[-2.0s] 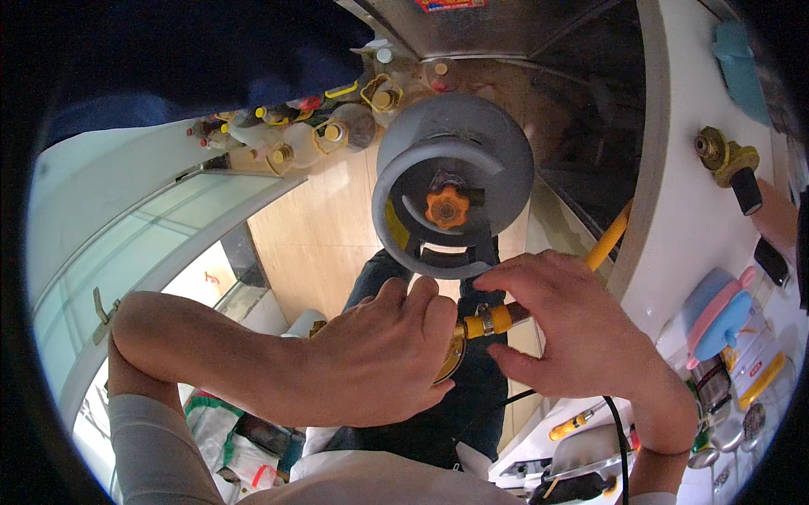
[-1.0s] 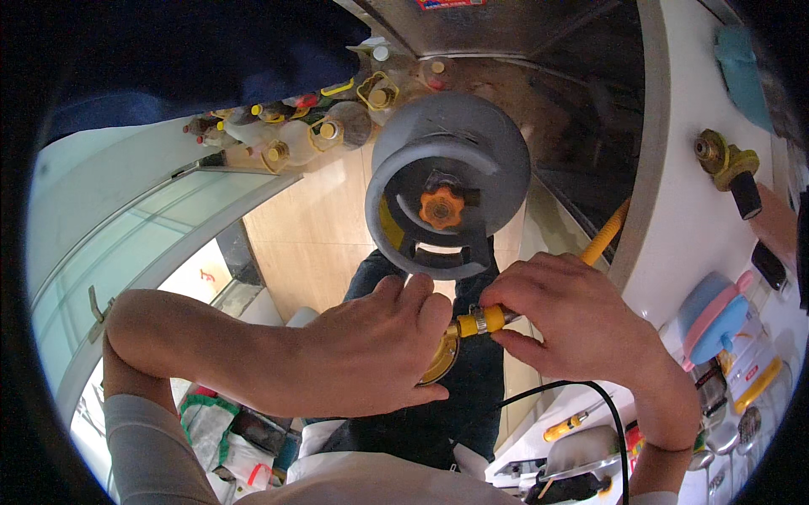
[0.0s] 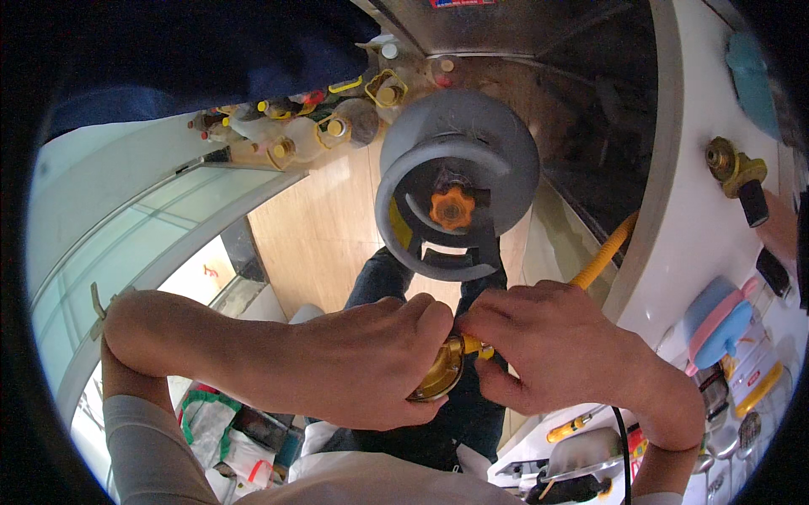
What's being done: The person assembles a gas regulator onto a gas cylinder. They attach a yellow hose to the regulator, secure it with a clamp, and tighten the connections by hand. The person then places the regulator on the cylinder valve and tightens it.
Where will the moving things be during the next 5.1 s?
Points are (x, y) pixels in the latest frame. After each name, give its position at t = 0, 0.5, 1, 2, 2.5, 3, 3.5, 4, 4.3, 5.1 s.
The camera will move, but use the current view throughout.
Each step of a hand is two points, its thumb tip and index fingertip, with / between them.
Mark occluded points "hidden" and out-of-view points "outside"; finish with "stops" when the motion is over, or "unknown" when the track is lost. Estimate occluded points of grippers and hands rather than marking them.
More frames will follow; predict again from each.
brass gas regulator with blue label: (437, 371) (429, 381) (420, 391) (395, 401) (425, 366) (421, 413) (418, 446) (409, 449) (412, 462) (372, 459)
yellow gas hose: (590, 271) (594, 288) (577, 323) (590, 307) (579, 308) (590, 326) (589, 336) (584, 339) (579, 340) (577, 344)
left hand: (442, 399)/(423, 341) (436, 418)/(426, 346) (430, 411)/(407, 388) (401, 439)/(421, 369) (410, 399)/(406, 342) (407, 430)/(416, 374) (401, 455)/(447, 391) (401, 458)/(443, 397) outside/(458, 447) (362, 449)/(415, 479)
right hand: (483, 361)/(482, 334) (457, 372)/(478, 360) (419, 402)/(450, 389) (420, 407)/(456, 380) (435, 361)/(460, 353) (435, 414)/(477, 397) (451, 446)/(500, 431) (440, 456)/(488, 437) (464, 454)/(495, 437) (444, 456)/(495, 435)

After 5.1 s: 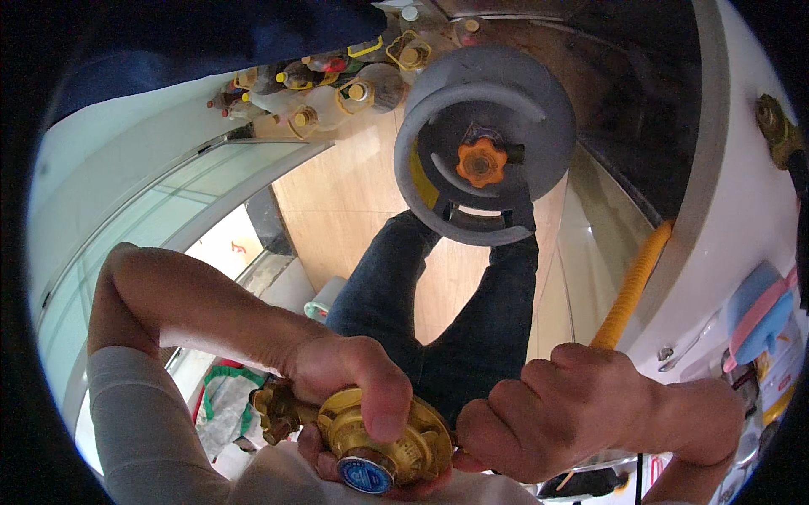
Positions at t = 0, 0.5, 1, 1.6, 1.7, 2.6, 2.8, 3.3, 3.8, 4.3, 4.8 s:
brass gas regulator with blue label: (373, 442) (368, 433) (379, 432) (447, 320) (445, 321) (376, 300) (356, 336) (317, 437) (733, 245) (741, 226) (748, 252)
yellow gas hose: (618, 318) (612, 311) (597, 304) (648, 282) (644, 289) (628, 258) (621, 264) (650, 240) (584, 290) (564, 306) (589, 285)
hose clamp with yellow tab: hidden hidden hidden (517, 316) (512, 322) hidden hidden hidden (587, 301) (575, 316) (598, 296)
left hand: (358, 431)/(422, 467) (345, 413)/(419, 479) (377, 396)/(431, 467) (394, 351)/(516, 259) (400, 334)/(519, 269) (387, 352)/(424, 306) (366, 368)/(420, 346) (296, 388)/(371, 435) (692, 252)/(761, 224) (697, 222)/(748, 245) (703, 234)/(766, 271)
right hand: (454, 444)/(515, 424) (465, 427)/(507, 425) (453, 422)/(487, 403) (491, 316)/(521, 290) (489, 316)/(520, 290) (483, 289)/(496, 286) (476, 299)/(488, 308) (511, 253)/(525, 260) (533, 256)/(568, 269) (535, 273)/(568, 285) (541, 250)/(605, 269)

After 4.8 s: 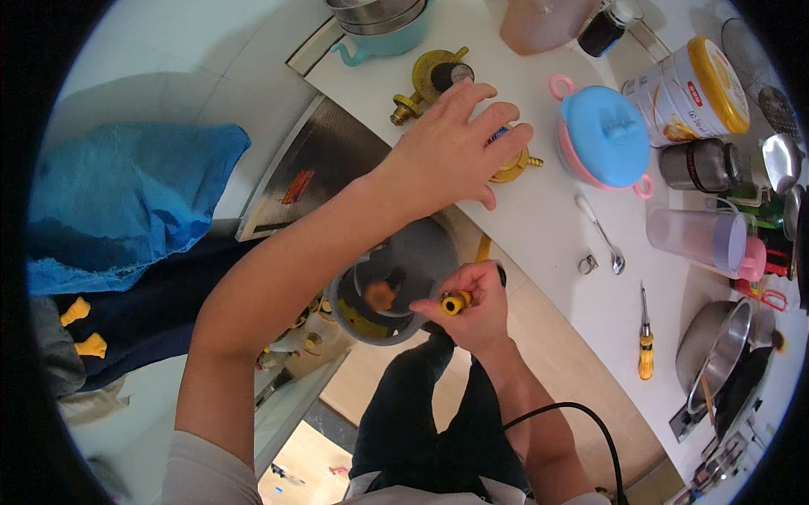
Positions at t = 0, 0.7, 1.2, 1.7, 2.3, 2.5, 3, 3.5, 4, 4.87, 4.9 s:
brass gas regulator with blue label: (504, 157) (486, 152) (486, 152) (486, 152) (486, 152) (486, 152) (486, 152) (486, 152) (486, 152) (506, 163) (504, 162)
yellow gas hose: (460, 299) (474, 285) (481, 297) (472, 318) (454, 321) (444, 324) (418, 297) (404, 293) (397, 292) (430, 339) (428, 340)
hose clamp with yellow tab: (464, 299) (478, 282) (486, 304) (520, 261) (552, 215) stops
plain steel hose clamp: (588, 264) (588, 264) (588, 264) (588, 264) (497, 278) (461, 283) (373, 293) (362, 311) (379, 313) (431, 345) (430, 346)
left hand: (484, 194)/(525, 137) (442, 258)/(451, 195) (459, 315)/(479, 296) (542, 258)/(563, 243) (573, 283)/(590, 263) (568, 271)/(575, 261) (378, 315)/(372, 279) (366, 324)/(356, 295) (379, 333)/(368, 310) (477, 184)/(494, 124) (476, 185)/(493, 127)
right hand: (411, 309)/(454, 284) (425, 295)/(476, 259) (446, 333)/(475, 252) (489, 298)/(464, 278) (463, 320)/(447, 298) (454, 325)/(435, 296) (429, 309)/(412, 289) (397, 311)/(378, 284) (390, 316)/(371, 281) (432, 349)/(411, 334) (431, 350)/(410, 335)

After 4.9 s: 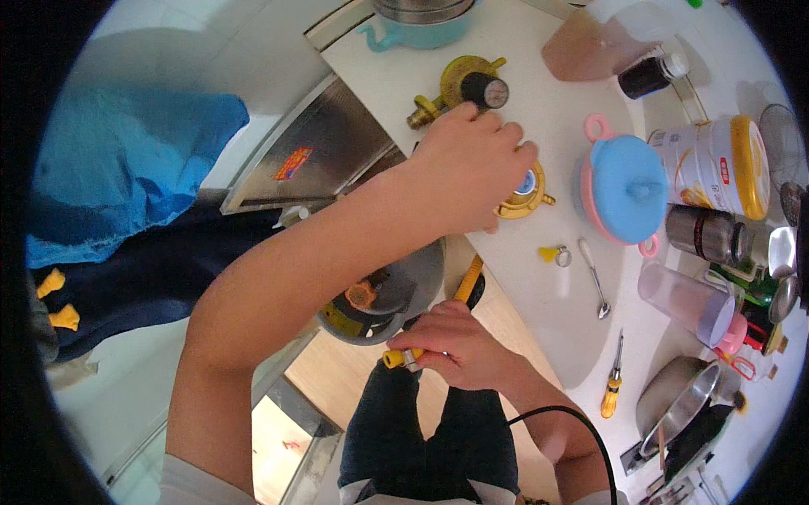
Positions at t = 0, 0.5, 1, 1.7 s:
brass gas regulator with blue label: (521, 189) (403, 235) (315, 370) (342, 387)
yellow gas hose: (410, 353) (429, 353) (414, 277) (431, 277)
plain steel hose clamp: (411, 360) (427, 360) (386, 337) (397, 348)
left hand: (487, 207)/(519, 152) (390, 283)/(397, 185) (324, 397)/(305, 328) (358, 421)/(328, 359)
right hand: (411, 364)/(392, 346) (427, 370)/(408, 346) (386, 356)/(376, 329) (414, 355)/(385, 334)

